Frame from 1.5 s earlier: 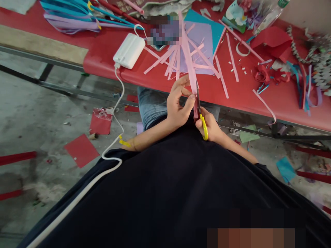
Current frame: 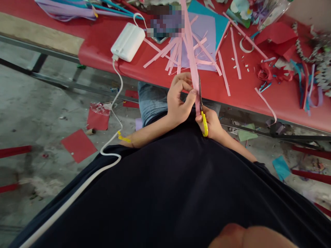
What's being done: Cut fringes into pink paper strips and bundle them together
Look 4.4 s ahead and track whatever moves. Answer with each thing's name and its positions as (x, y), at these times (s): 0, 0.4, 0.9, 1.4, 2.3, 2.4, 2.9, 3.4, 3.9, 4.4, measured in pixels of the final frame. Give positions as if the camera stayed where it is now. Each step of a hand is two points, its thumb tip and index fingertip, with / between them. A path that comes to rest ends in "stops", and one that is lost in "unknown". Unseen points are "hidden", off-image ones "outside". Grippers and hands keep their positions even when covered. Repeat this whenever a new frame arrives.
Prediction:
long pink paper strip: (192, 61) (191, 61) (190, 59) (187, 60) (190, 62) (190, 62) (180, 62) (186, 61) stops
left hand: (196, 93)/(192, 95) (196, 92)/(191, 94) (192, 93)/(189, 94) (187, 87)/(187, 92) (194, 93)/(190, 97) (196, 95)/(190, 98) (187, 85)/(182, 91) (194, 94)/(188, 99) (195, 99)/(189, 102) (195, 97)/(188, 102)
right hand: (196, 117)/(200, 119) (195, 117)/(200, 119) (193, 118)/(201, 120) (191, 119)/(200, 121) (197, 121)/(199, 121) (197, 121)/(199, 120) (196, 126)/(199, 122) (195, 125)/(200, 121) (196, 124)/(201, 121) (193, 123)/(200, 121)

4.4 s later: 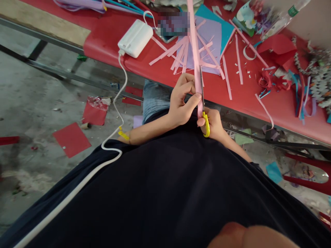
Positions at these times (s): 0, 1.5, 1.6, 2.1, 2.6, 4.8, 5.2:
yellow and red handled scissors: (203, 105) (205, 106) (211, 105) (234, 104) (235, 109) (220, 110) (218, 113)
long pink paper strip: (196, 62) (184, 59) (183, 59) (174, 49) (176, 65) (187, 59) (186, 61)
left hand: (202, 97)/(193, 102) (194, 73)/(188, 82) (195, 75)/(189, 84) (200, 84)/(193, 91) (189, 75)/(185, 86) (210, 86)/(202, 95) (208, 83)/(200, 96)
right hand: (197, 122)/(203, 122) (198, 120)/(198, 121) (199, 112)/(199, 117) (211, 105)/(207, 113) (214, 114)/(216, 122) (217, 126)/(216, 123) (219, 124)/(218, 126)

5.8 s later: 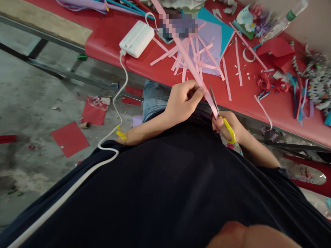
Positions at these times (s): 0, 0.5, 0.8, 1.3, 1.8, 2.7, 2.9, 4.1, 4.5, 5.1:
long pink paper strip: (189, 63) (188, 64) (187, 64) (190, 67) (188, 66) (192, 72) (192, 73) (199, 76) (198, 78) (205, 74)
left hand: (211, 87)/(202, 98) (209, 87)/(201, 99) (209, 87)/(199, 99) (207, 87)/(197, 100) (207, 87)/(197, 101) (211, 93)/(202, 105) stops
right hand: (218, 121)/(216, 128) (215, 121)/(218, 128) (213, 121)/(216, 129) (211, 123)/(217, 129) (210, 125)/(217, 129) (213, 124)/(217, 128) (213, 126)/(217, 129) (214, 124)/(212, 129) (211, 125)/(212, 130) (203, 124)/(212, 127)

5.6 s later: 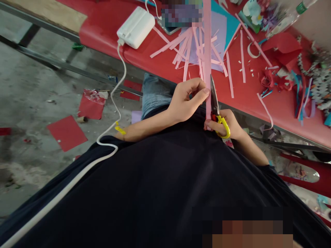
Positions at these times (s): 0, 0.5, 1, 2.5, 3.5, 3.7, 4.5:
yellow and red handled scissors: (217, 109) (214, 112) (214, 113) (215, 111) (210, 108) (210, 107) (212, 106)
long pink paper strip: (207, 65) (203, 68) (200, 68) (196, 69) (197, 70) (201, 71) (205, 74)
left hand: (215, 91)/(204, 100) (210, 84)/(201, 97) (208, 84)/(200, 95) (201, 86)/(199, 94) (200, 87)/(198, 92) (202, 88)/(199, 93) (211, 96)/(204, 101)
right hand: (203, 126)/(207, 128) (207, 135)/(213, 126) (218, 137)/(211, 125) (222, 130)/(217, 127) (207, 125)/(210, 122) (204, 124)/(214, 120) (208, 117)/(211, 120)

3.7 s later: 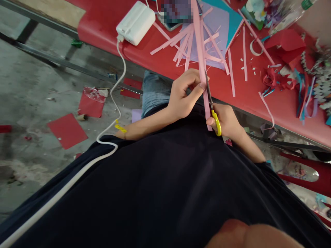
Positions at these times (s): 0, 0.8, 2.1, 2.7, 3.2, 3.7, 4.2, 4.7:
long pink paper strip: (202, 69) (207, 71) (203, 78) (205, 82) stops
left hand: (203, 86)/(200, 91) (213, 94)/(205, 99) (208, 85)/(201, 91) (211, 87)/(200, 94) stops
right hand: (205, 123)/(215, 119) (209, 116)/(212, 119) (207, 118)/(212, 119) (209, 117)/(207, 116) (208, 113)/(209, 117) (207, 112)/(210, 117) (206, 112)/(208, 116) (201, 112)/(206, 116)

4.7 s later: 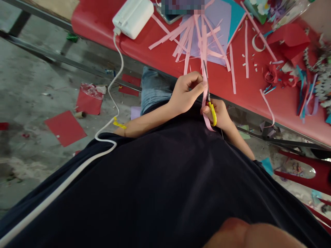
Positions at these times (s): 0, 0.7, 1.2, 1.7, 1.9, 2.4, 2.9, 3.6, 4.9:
yellow and red handled scissors: (209, 97) (208, 94) (213, 94) (214, 96) (214, 97) (219, 96) (219, 95) (238, 50) (264, 67)
long pink paper strip: (205, 80) (204, 81) (207, 84) (206, 84) (205, 82) (204, 83) (205, 84) (207, 65) hidden
left hand: (211, 83)/(200, 91) (210, 81)/(200, 89) (212, 84)/(202, 93) (211, 85)/(202, 93) (209, 84)/(199, 93) (208, 85)/(195, 95) (208, 87)/(194, 96) (223, 52)/(214, 56) unknown
right hand: (202, 110)/(206, 113) (201, 101)/(202, 110) (216, 106)/(202, 114) unknown

